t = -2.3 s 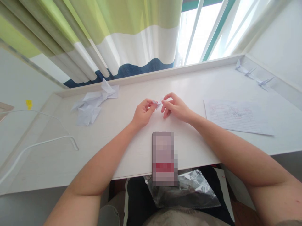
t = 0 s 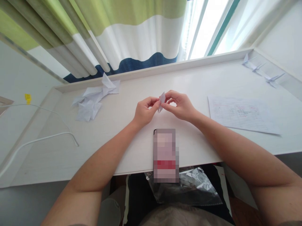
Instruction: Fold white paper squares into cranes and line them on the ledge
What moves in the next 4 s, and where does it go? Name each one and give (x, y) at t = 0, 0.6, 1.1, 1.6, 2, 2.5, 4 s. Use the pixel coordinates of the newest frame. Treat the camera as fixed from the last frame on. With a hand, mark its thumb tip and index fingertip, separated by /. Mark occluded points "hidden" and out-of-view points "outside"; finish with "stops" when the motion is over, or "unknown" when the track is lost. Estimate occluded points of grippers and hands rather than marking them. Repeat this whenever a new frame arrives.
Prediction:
left hand: (163, 101)/(161, 102) (165, 102)/(164, 104) (161, 101)/(162, 105) (163, 101)/(162, 104) (162, 101)/(162, 107) (162, 100)/(161, 107) (157, 100)/(155, 99)
right hand: (159, 105)/(161, 103) (160, 99)/(163, 101) (164, 102)/(161, 106) (160, 102)/(161, 102) (161, 101)/(163, 104) (161, 99)/(164, 103) (162, 96)/(166, 89)

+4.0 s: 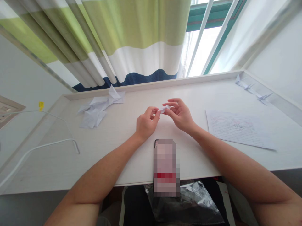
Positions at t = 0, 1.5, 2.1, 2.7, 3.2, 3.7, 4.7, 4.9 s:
left hand: (160, 112)/(157, 111) (163, 113)/(159, 112) (161, 110)/(159, 111) (160, 111)/(157, 112) (161, 113)/(159, 113) (163, 114)/(161, 114) (166, 114)/(163, 114) (165, 115)/(162, 113)
right hand: (164, 109)/(168, 103) (170, 106)/(169, 107) (167, 104)/(170, 104) (165, 107)/(171, 104) (171, 104)/(171, 105) (167, 105)/(169, 104) (165, 111)/(161, 108) (164, 113)/(161, 108)

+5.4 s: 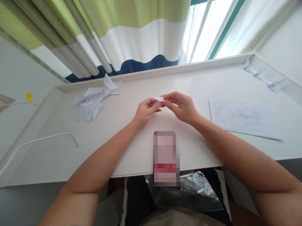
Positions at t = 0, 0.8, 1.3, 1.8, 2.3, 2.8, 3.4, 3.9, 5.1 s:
small white paper crane: (160, 100) (166, 106) (167, 110) (166, 107) (163, 101) (163, 102) (163, 103) (163, 105) (162, 101)
left hand: (164, 103)/(160, 104) (168, 110)/(166, 110) (166, 111)/(164, 112) (165, 105)/(162, 109) (163, 102)/(160, 108) (165, 103)/(162, 107) (164, 103)/(162, 107) (165, 103)/(159, 110) (162, 103)/(161, 109)
right hand: (163, 102)/(163, 101) (165, 98)/(166, 108) (166, 107)/(168, 111) (165, 102)/(168, 106) (165, 102)/(165, 100) (163, 104)/(165, 103) (164, 103)/(164, 102) (164, 104)/(161, 105) (164, 106)/(160, 98)

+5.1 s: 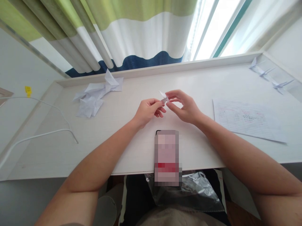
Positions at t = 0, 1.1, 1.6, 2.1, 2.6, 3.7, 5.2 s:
left hand: (165, 101)/(163, 107) (165, 106)/(168, 103) (164, 105)/(168, 105) (165, 105)/(167, 101) (165, 102)/(166, 102) (167, 105)/(164, 104) (162, 99)/(161, 95)
right hand: (167, 104)/(164, 96) (167, 105)/(165, 96) (168, 102)/(165, 104) (169, 102)/(166, 106) (168, 102)/(167, 105) (168, 104)/(168, 106) (167, 103)/(165, 105)

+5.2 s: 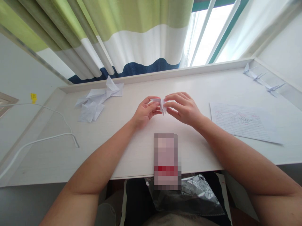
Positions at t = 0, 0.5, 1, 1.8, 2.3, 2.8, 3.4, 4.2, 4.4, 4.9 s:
left hand: (160, 104)/(159, 100) (159, 101)/(161, 100) (159, 100)/(161, 101) (159, 100)/(160, 99) (159, 100)/(159, 99) (162, 101)/(161, 100) (164, 106)/(163, 103) (164, 107)/(161, 106) (165, 107)/(164, 105) (163, 106)/(160, 107)
right hand: (165, 107)/(164, 110) (168, 106)/(164, 109) (167, 106)/(160, 107) (166, 105)/(159, 106) (164, 108)/(162, 106) (167, 104)/(166, 108) (167, 105)/(163, 107) (169, 105)/(166, 104) (169, 105)/(166, 102) (164, 109)/(163, 110)

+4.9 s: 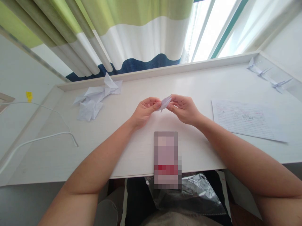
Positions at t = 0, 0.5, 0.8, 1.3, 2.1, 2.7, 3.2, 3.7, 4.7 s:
left hand: (163, 103)/(160, 105) (164, 104)/(161, 105) (164, 103)/(161, 104) (162, 106)/(163, 105) (165, 101)/(161, 98) (163, 101)/(160, 101) (164, 104)/(159, 100) (167, 106)/(165, 103) (164, 103)/(162, 102)
right hand: (163, 106)/(163, 107) (163, 106)/(164, 107) (166, 103)/(167, 106) (168, 104)/(165, 106) (164, 102)/(165, 102) (163, 103)/(163, 100) (164, 103)/(167, 103) (165, 102)/(169, 103) (163, 102)/(163, 101)

